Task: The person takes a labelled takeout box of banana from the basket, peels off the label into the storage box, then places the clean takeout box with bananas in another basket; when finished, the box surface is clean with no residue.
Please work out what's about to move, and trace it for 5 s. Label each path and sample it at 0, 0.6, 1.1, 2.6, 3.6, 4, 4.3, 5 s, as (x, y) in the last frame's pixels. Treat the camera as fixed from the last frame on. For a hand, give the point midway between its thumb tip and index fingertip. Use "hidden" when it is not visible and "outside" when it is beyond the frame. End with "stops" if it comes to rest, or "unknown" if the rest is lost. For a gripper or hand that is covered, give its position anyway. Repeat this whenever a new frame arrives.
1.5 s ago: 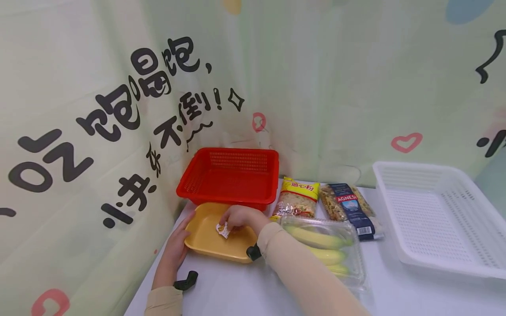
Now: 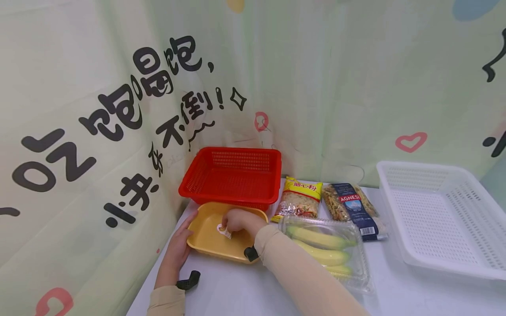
clear plastic takeout box of bananas: (327, 249) (327, 249) (327, 249) (327, 249) (327, 249) (334, 258) stops
left hand: (204, 220) (205, 219) (205, 217) (206, 210) (290, 223) (290, 223) (289, 227) (289, 229)
right hand: (234, 227) (236, 224) (263, 213) (362, 228) (365, 234) (364, 233) (360, 235) (360, 236)

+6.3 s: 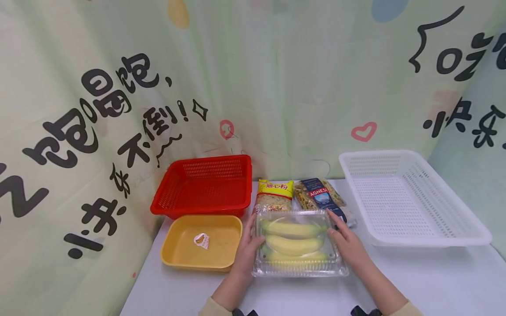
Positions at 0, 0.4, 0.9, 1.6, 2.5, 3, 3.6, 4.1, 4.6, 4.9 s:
clear plastic takeout box of bananas: (297, 243) (293, 231) (282, 214) (270, 203) (241, 181) (220, 176) (212, 178) (212, 181) (211, 186) (211, 187)
left hand: (265, 223) (261, 212) (249, 199) (240, 188) (217, 174) (198, 170) (189, 173) (189, 178) (190, 184) (192, 185)
right hand: (334, 216) (331, 204) (323, 196) (312, 186) (281, 167) (256, 165) (243, 170) (240, 175) (240, 179) (239, 180)

